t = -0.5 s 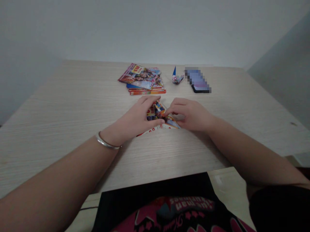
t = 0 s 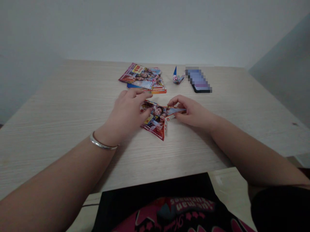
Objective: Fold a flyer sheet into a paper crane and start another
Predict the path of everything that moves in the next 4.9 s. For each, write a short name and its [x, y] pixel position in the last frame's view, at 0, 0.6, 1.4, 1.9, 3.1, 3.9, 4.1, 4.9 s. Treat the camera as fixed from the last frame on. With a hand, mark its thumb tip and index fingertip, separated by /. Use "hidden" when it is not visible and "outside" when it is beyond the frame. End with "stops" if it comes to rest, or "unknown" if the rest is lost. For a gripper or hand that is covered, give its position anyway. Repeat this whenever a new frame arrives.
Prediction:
partly folded colorful flyer sheet: [159, 117] [158, 120] [157, 120] [157, 123] [155, 128] [159, 120] [159, 121] [159, 124]
left hand: [150, 108]/[154, 97] [151, 104]/[147, 91] [155, 105]/[151, 85] [153, 107]/[148, 85] [154, 98]/[161, 97] [160, 102]/[158, 95] [155, 100]/[155, 93] [159, 102]/[159, 98]
right hand: [175, 116]/[168, 108] [171, 108]/[169, 105] [166, 107]/[164, 106] [168, 121]/[161, 111] [163, 120]/[158, 116] [173, 102]/[166, 104] [177, 99]/[166, 104] [165, 121]/[161, 113]

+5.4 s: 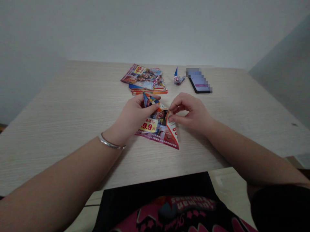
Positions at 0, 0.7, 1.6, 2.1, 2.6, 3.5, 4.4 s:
left hand: [160, 105]/[160, 99] [162, 105]/[158, 96] [156, 111]/[158, 101] [161, 105]/[163, 99] unknown
right hand: [166, 119]/[169, 112] [165, 114]/[167, 105] [165, 114]/[165, 108] [166, 113]/[162, 105] [163, 114]/[161, 103] [163, 111]/[168, 107] [167, 120]/[163, 110]

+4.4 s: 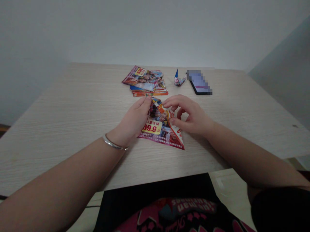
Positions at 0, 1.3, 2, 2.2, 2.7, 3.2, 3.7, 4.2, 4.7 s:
partly folded colorful flyer sheet: [162, 124] [165, 123] [160, 122] [159, 117] [158, 109] [166, 110] [170, 100] [171, 105] [167, 104]
left hand: [153, 97]/[157, 105] [167, 105]/[168, 104] [162, 98]/[167, 101] [154, 90]/[159, 92] [154, 95]/[161, 93] [158, 98]/[162, 100] [160, 107]/[162, 102] [159, 107]/[157, 112] [160, 107]/[160, 103]
right hand: [167, 122]/[163, 112] [163, 108]/[173, 110] [168, 101]/[171, 105] [165, 113]/[166, 104] [164, 119]/[164, 92] [163, 121]/[160, 98] [170, 107]/[167, 94] [178, 100]/[176, 98] [170, 115]/[169, 111]

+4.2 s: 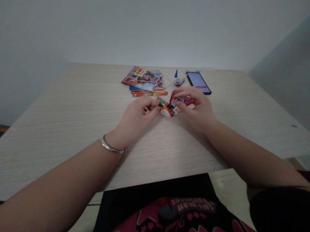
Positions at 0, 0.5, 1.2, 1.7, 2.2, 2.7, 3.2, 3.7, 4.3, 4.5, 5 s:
partly folded colorful flyer sheet: [170, 106] [167, 105] [169, 108] [170, 111] [166, 112] [165, 112] [164, 111] [162, 109] [162, 109] [165, 110] [164, 112]
left hand: [158, 108]/[157, 113] [160, 108]/[160, 104] [162, 114]/[155, 87] [160, 122]/[161, 120] unknown
right hand: [177, 101]/[175, 99] [169, 116]/[169, 111] [176, 109]/[171, 100] [181, 114]/[179, 114] [179, 117]/[172, 118] [175, 117]/[167, 113] [168, 116]/[162, 95] [171, 110]/[162, 98] [173, 109]/[160, 101] [173, 111]/[160, 103] [171, 114]/[169, 108]

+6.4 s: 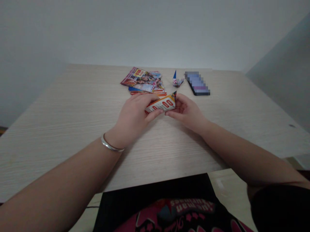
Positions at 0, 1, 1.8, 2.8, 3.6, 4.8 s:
left hand: [160, 109]/[160, 101] [160, 106]/[162, 105] [159, 109]/[161, 108] [163, 111]/[161, 113] [162, 112]/[159, 117] [160, 112]/[154, 116]
right hand: [163, 115]/[165, 101] [172, 104]/[169, 100] [167, 109]/[165, 105] [165, 113]/[165, 115] [166, 113]/[165, 115] [171, 109]/[171, 111]

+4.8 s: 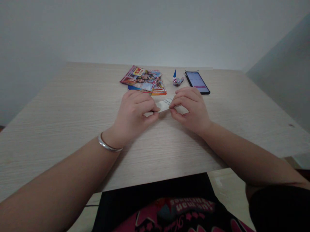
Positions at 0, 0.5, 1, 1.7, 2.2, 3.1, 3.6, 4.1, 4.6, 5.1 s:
partly folded colorful flyer sheet: [165, 104] [167, 99] [169, 92] [165, 96] [163, 96] [160, 93] [160, 95] [160, 102] [163, 105] [160, 104]
left hand: [160, 111]/[154, 115] [153, 104]/[150, 109] [154, 104]/[156, 103] [151, 103]/[148, 95] [153, 102]/[154, 98] [151, 102]/[153, 96] [151, 104]/[154, 97] [151, 106]/[145, 82] [160, 115]/[164, 101] [160, 113]/[162, 102]
right hand: [171, 108]/[171, 110] [181, 91]/[183, 103] [188, 79]/[173, 92] [171, 105]/[170, 95] [169, 106]/[171, 96] [173, 100]/[182, 95] [175, 103]/[174, 103] [171, 109]/[171, 109] [171, 110]/[172, 108] [168, 114]/[167, 109]

